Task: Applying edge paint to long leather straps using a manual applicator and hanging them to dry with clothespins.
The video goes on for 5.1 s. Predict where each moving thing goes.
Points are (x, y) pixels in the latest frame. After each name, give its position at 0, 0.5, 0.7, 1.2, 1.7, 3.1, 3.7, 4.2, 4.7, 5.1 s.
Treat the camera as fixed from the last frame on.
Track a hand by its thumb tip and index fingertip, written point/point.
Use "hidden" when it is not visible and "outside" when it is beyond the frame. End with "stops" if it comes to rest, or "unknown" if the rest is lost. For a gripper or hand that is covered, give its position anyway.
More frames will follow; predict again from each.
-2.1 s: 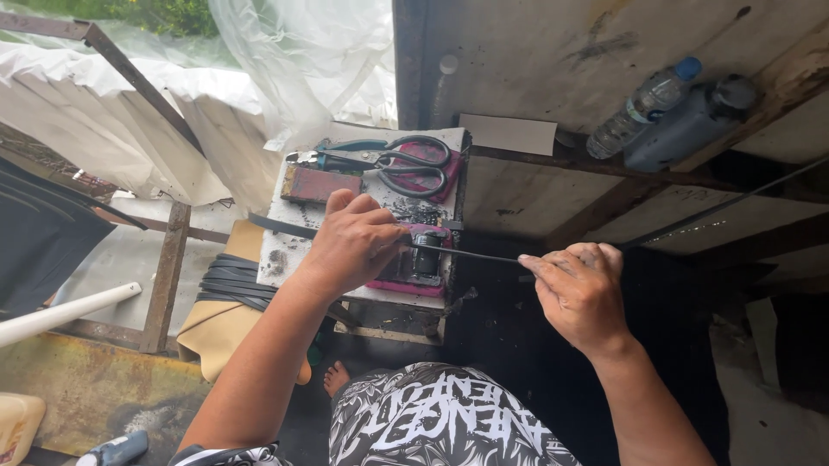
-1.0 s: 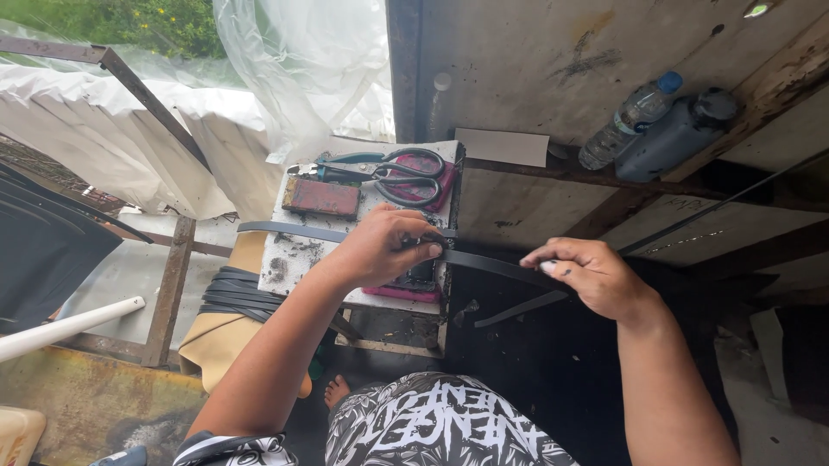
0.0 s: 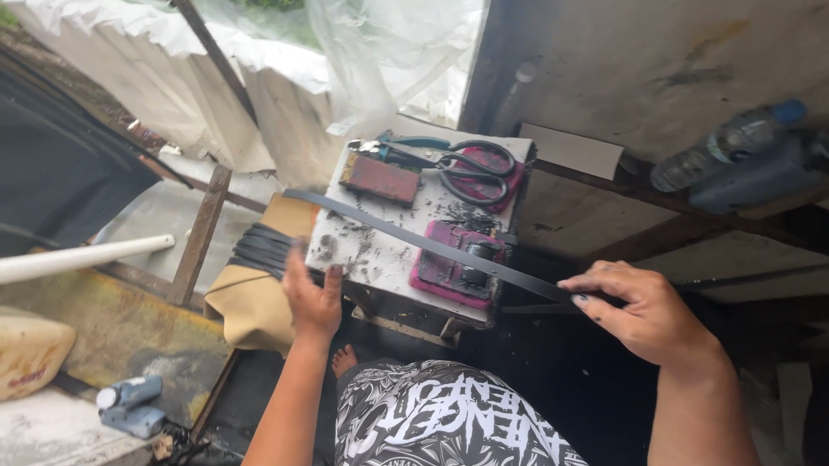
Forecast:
long black leather strap: (473, 260) (475, 265) (480, 270) (525, 290) (535, 293) (481, 278) stops
left hand: (336, 267)/(281, 240) (328, 272)/(331, 252) (352, 300)/(328, 250) (469, 273)/(490, 264) (478, 268)/(508, 270) (391, 314)/(364, 281) (384, 298)/(394, 287) (407, 322)/(412, 311) (368, 291)/(394, 278) (364, 267)/(372, 299)
right hand: (580, 302)/(561, 289) (595, 310)/(577, 291) (591, 317)/(574, 298) (588, 314)/(570, 298) (587, 313)/(569, 298) (583, 321)/(567, 305) (585, 319)/(569, 302) (584, 317)/(569, 300) (586, 315)/(568, 296) (580, 313)/(564, 296)

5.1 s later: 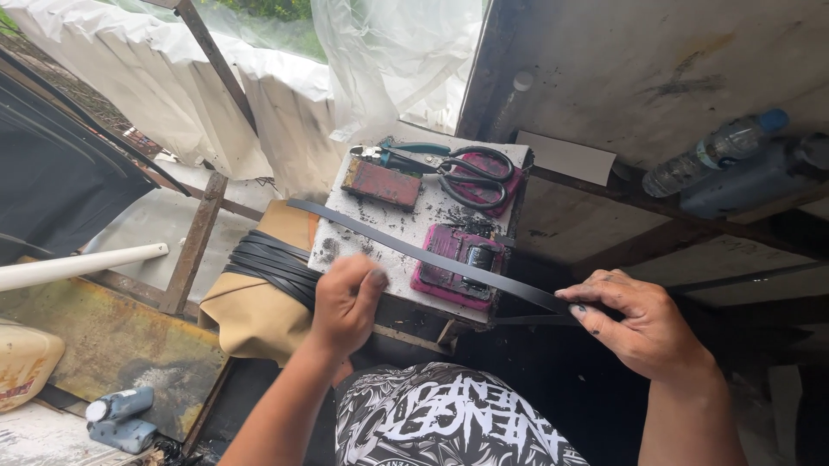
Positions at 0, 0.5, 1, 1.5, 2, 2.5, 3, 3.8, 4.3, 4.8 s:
long black leather strap: (487, 277) (501, 276) (489, 264) (499, 267) (535, 281) (576, 290) (575, 303) (537, 285) (493, 259) (476, 256)
left hand: (368, 268)/(376, 300) (401, 246)/(399, 240) (384, 232)/(386, 227) (396, 236)/(393, 239) (440, 251)/(437, 252) (491, 261)/(467, 266) (510, 267)/(505, 258) (488, 266)/(486, 255) (377, 224)/(380, 212) (377, 227)/(374, 222)
right hand: (579, 312)/(563, 296) (574, 305)/(558, 290) (552, 287)/(535, 280) (560, 288)/(545, 283) (609, 306)/(592, 303) (646, 322)/(638, 307) (647, 329)/(621, 321) (577, 295)/(558, 293) (544, 279)/(529, 272) (534, 276)/(519, 272)

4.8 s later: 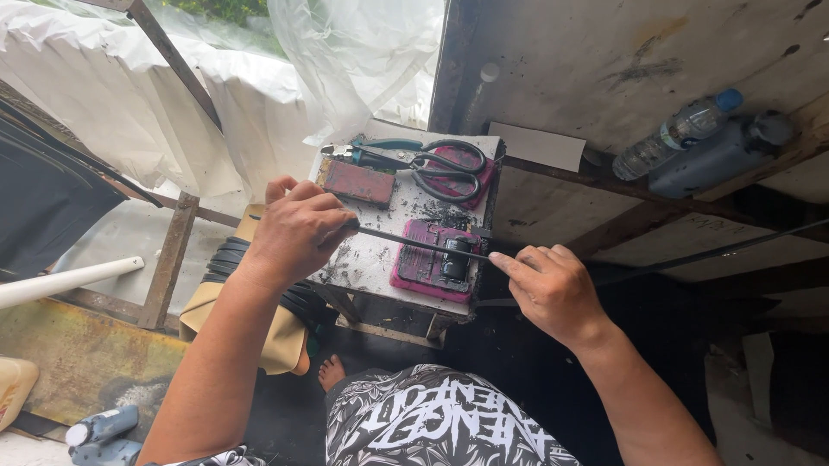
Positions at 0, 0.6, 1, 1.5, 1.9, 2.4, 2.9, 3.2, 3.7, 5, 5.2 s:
long black leather strap: (453, 251) (514, 270) (548, 283) (563, 306) (567, 306) (535, 288) (497, 261) (489, 257) (505, 262) (650, 332) (703, 350)
left hand: (353, 228)/(350, 223) (410, 243)/(405, 243) (449, 254)/(447, 254) (474, 261)/(469, 249) (486, 257)/(478, 250) (448, 249)/(444, 237) (376, 222)/(379, 213) (366, 225)/(366, 219) (383, 236)/(377, 233) (539, 284)/(531, 268) (588, 309)/(576, 294)
right hand: (511, 267)/(497, 264) (574, 291)/(558, 289) (614, 309)/(599, 304) (625, 325)/(607, 317) (613, 305)/(585, 311) (582, 300)/(563, 303) (554, 281)/(543, 278) (541, 272)/(535, 269) (560, 276)/(552, 273) (739, 364)/(727, 344) (771, 398)/(757, 378)

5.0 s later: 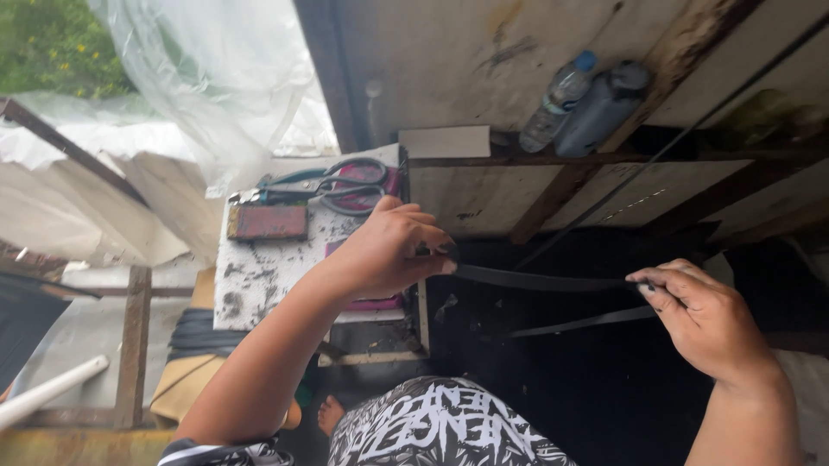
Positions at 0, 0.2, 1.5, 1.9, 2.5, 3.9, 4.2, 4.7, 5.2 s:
long black leather strap: (563, 283) (606, 286) (689, 318) (786, 371) hidden outside outside outside outside
left hand: (451, 268)/(443, 255) (487, 279)/(479, 268) (536, 329)/(516, 328) unknown
right hand: (651, 289)/(636, 275) (683, 312)/(668, 298) (746, 360)/(734, 345) (812, 412)/(802, 402) outside outside outside outside unknown

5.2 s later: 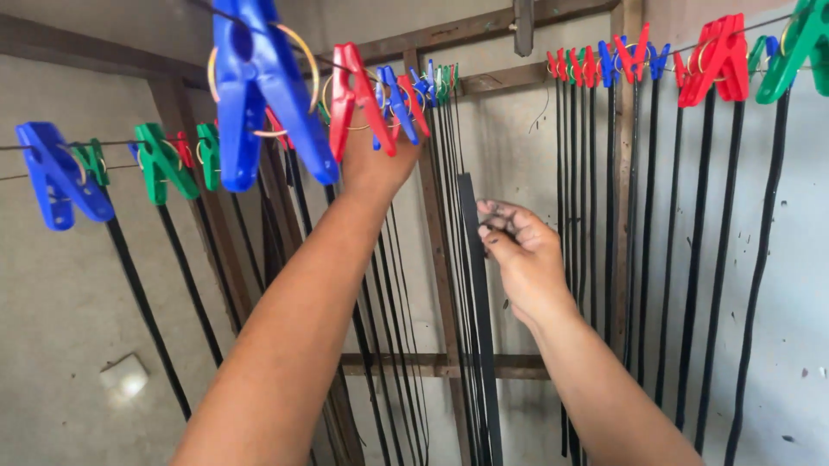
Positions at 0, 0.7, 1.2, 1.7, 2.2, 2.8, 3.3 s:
long black leather strap: (486, 343) (487, 303) (500, 308) (479, 310) (445, 306) (441, 318) (453, 325)
blue plastic clothespin: hidden (433, 92) (434, 98) (430, 83) (415, 88) (415, 88) hidden
left hand: (404, 118)/(407, 125) (416, 101)/(401, 115) (420, 103)/(416, 95) (400, 101)/(428, 45) (398, 77)/(388, 66) (411, 81)/(396, 110) (342, 157)/(335, 137)
right hand: (484, 232)/(483, 206) (471, 165)/(467, 146) (465, 159)/(459, 141) (473, 174)/(466, 165) (466, 264)/(439, 263) (473, 328)/(446, 326) (501, 344)/(469, 341)

